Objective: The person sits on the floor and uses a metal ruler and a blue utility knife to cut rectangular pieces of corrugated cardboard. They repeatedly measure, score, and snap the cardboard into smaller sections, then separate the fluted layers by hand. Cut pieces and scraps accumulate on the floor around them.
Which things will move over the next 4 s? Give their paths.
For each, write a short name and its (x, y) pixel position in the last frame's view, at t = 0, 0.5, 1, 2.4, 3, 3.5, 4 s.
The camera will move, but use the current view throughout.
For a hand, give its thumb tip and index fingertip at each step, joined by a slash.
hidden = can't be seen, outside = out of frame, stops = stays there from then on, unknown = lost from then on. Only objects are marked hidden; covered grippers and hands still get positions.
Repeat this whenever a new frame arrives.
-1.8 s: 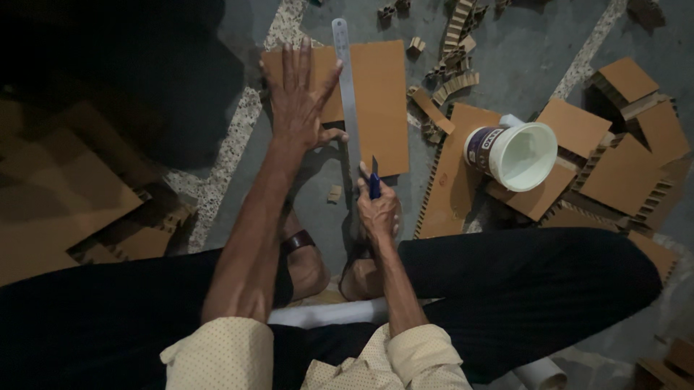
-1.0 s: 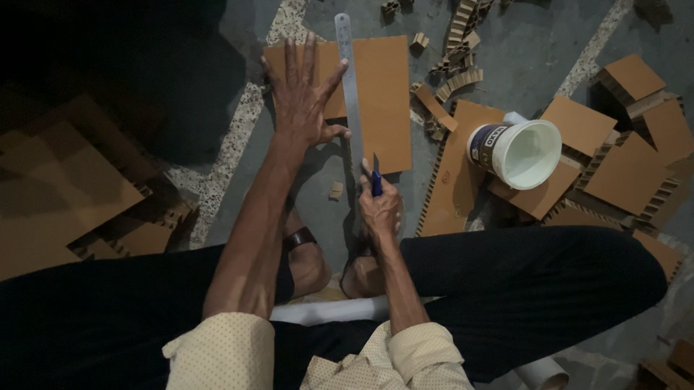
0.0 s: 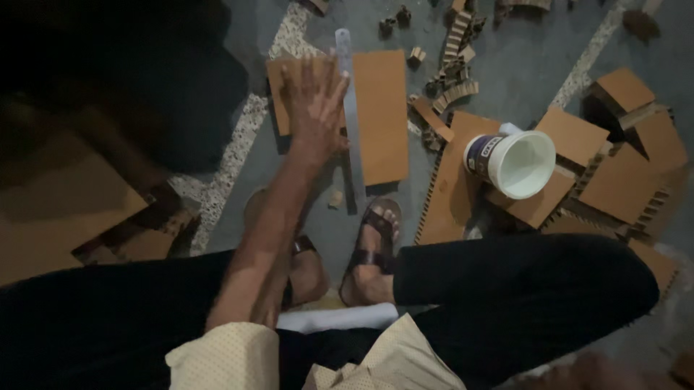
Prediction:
metal ruler: (351, 117) (349, 89) (351, 109) stops
blue utility knife: (378, 183) (383, 182) (388, 180) (378, 165) (362, 86) (360, 75) (361, 88)
left hand: (332, 122)/(348, 65) (334, 122)/(343, 53) (341, 142)/(343, 64) (337, 135)/(339, 59) (339, 118)/(338, 59) (334, 129)/(338, 59) (336, 123)/(340, 60)
right hand: (494, 348)/(469, 273) (563, 352)/(526, 276) (376, 186)/(384, 181) (373, 172)/(379, 155) (360, 94)/(364, 67) (357, 76)/(358, 54) (360, 90)/(360, 67)

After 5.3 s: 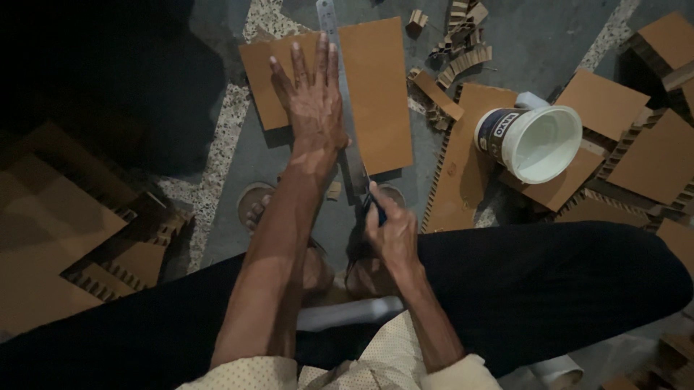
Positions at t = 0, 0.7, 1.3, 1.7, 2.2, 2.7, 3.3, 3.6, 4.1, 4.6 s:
metal ruler: (345, 100) (348, 101) (348, 102) (380, 86) (307, 42) stops
blue utility knife: (375, 206) (383, 227) (399, 174) (420, 171) (355, 85) (351, 71) (352, 64) (352, 59) (353, 88) (362, 146)
left hand: (343, 142)/(328, 46) (342, 136)/(329, 42) (348, 143)/(333, 43) (327, 119)/(319, 34) (320, 122)/(327, 40) (318, 127)/(327, 44) (322, 125)/(327, 43) (317, 125)/(325, 42) stops
right hand: (375, 204)/(373, 182) (380, 224)/(380, 203) (376, 177)/(386, 185) (397, 168)/(407, 171) (355, 88)/(362, 56) (349, 78)/(352, 44) (353, 71)/(353, 44) (353, 67)/(354, 43) (357, 101)/(353, 70) (367, 153)/(362, 129)

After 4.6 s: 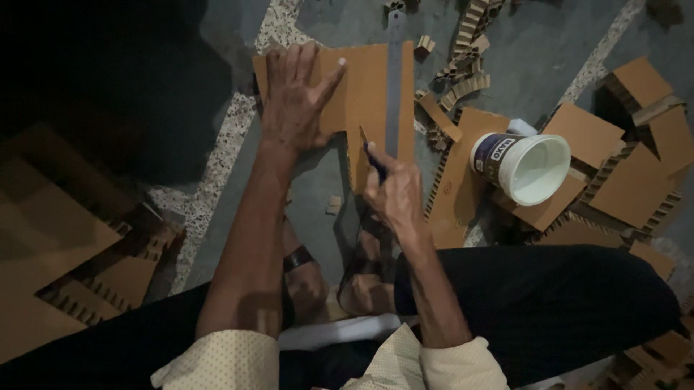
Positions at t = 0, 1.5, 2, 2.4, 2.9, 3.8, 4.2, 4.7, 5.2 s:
blue utility knife: (374, 161) (379, 219) (379, 222) (376, 220) (387, 146) (362, 84) (369, 137) (376, 213) (373, 215)
right hand: (380, 170)/(373, 145) (379, 227)/(378, 207) (379, 228)/(378, 206) (379, 227)/(376, 205) (386, 157)/(392, 127) (364, 91)/(364, 62) (375, 139)/(366, 125) (379, 215)/(375, 194) (372, 217)/(367, 199)

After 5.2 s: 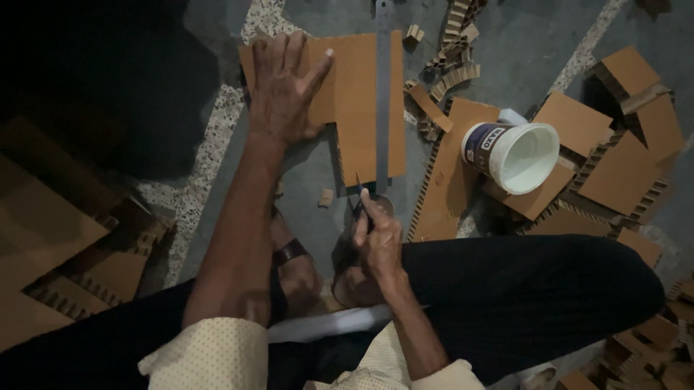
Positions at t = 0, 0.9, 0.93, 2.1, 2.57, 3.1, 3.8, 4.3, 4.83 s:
metal ruler: (383, 97) (383, 97) (383, 97) (383, 97) (383, 97) (383, 97) (383, 97) (382, 86) (384, 78)
blue utility knife: (365, 208) (360, 210) (360, 210) (376, 165) (339, 74) (338, 76) (345, 140) (394, 170) (405, 170)
L-shaped cardboard piece: (335, 90) (335, 90) (335, 90) (335, 90) (335, 90) (335, 90) (335, 90) (335, 74) (342, 78)
left hand: (314, 127)/(328, 50) (314, 126)/(330, 51) (313, 127)/(329, 51) (319, 121)/(311, 30) (310, 116)/(301, 24) (309, 121)/(300, 24) (317, 108)/(299, 19) (318, 111)/(314, 23) (364, 143)/(286, 96)
right hand: (365, 210)/(359, 191) (358, 213)/(358, 189) (358, 213)/(358, 188) (374, 174)/(383, 146) (338, 82)/(346, 50) (337, 88)/(344, 55) (345, 145)/(344, 120) (381, 168)/(401, 167) (385, 161)/(391, 160)

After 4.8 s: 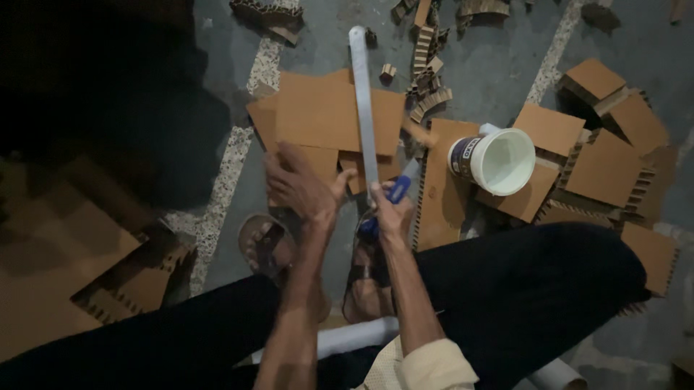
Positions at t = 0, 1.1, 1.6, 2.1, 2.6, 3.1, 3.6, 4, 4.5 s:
metal ruler: (365, 117) (378, 95) (380, 100) (381, 99) (376, 107) (352, 116) stops
blue utility knife: (395, 193) (361, 129) (353, 118) (353, 132) (375, 183) (372, 166) (365, 169) stops
left hand: (352, 172)/(279, 139) (334, 223)/(324, 151) (330, 213)/(326, 149) (328, 206)/(327, 150) (335, 208)/(324, 152) (343, 152)/(335, 85) stops
right hand: (374, 187)/(381, 186) (358, 140)/(369, 117) (352, 116)/(354, 108) (359, 135)/(357, 128) (370, 185)/(377, 171) (364, 167)/(369, 158) (356, 169)/(361, 163) stops

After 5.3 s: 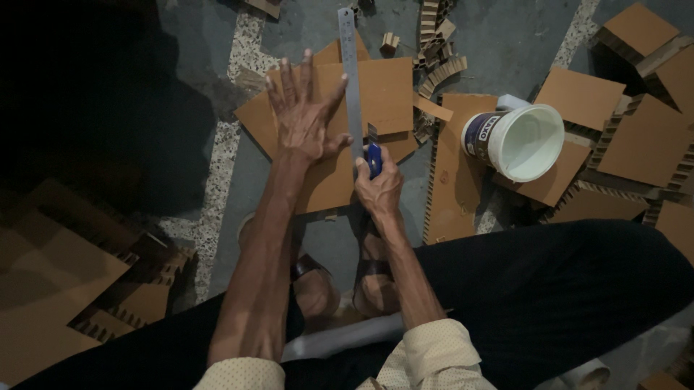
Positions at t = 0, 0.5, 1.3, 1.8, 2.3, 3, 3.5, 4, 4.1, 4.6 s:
metal ruler: (354, 97) (352, 101) (356, 103) (353, 96) (352, 91) (352, 102) (392, 91) (394, 68) (394, 68) (395, 51)
blue utility knife: (374, 159) (372, 159) (377, 159) (370, 105) (364, 93) (377, 172) (409, 154) (372, 98) (370, 95) (369, 77)
left hand: (354, 143)/(344, 76) (349, 146)/(345, 75) (344, 142)/(347, 78) (344, 125)/(348, 71) (345, 123)/(349, 74) (340, 134)/(344, 76) (337, 203)/(333, 131) (330, 186)/(336, 129) (330, 183)/(337, 127) (348, 205)/(337, 129)
right hand: (362, 160)/(368, 152) (362, 159)/(367, 152) (366, 158)/(375, 146) (368, 105)/(374, 80) (366, 96)/(367, 71) (374, 171)/(380, 150) (395, 155)/(406, 142) (367, 97)/(376, 76) (368, 95)/(375, 77) (368, 81)/(374, 75)

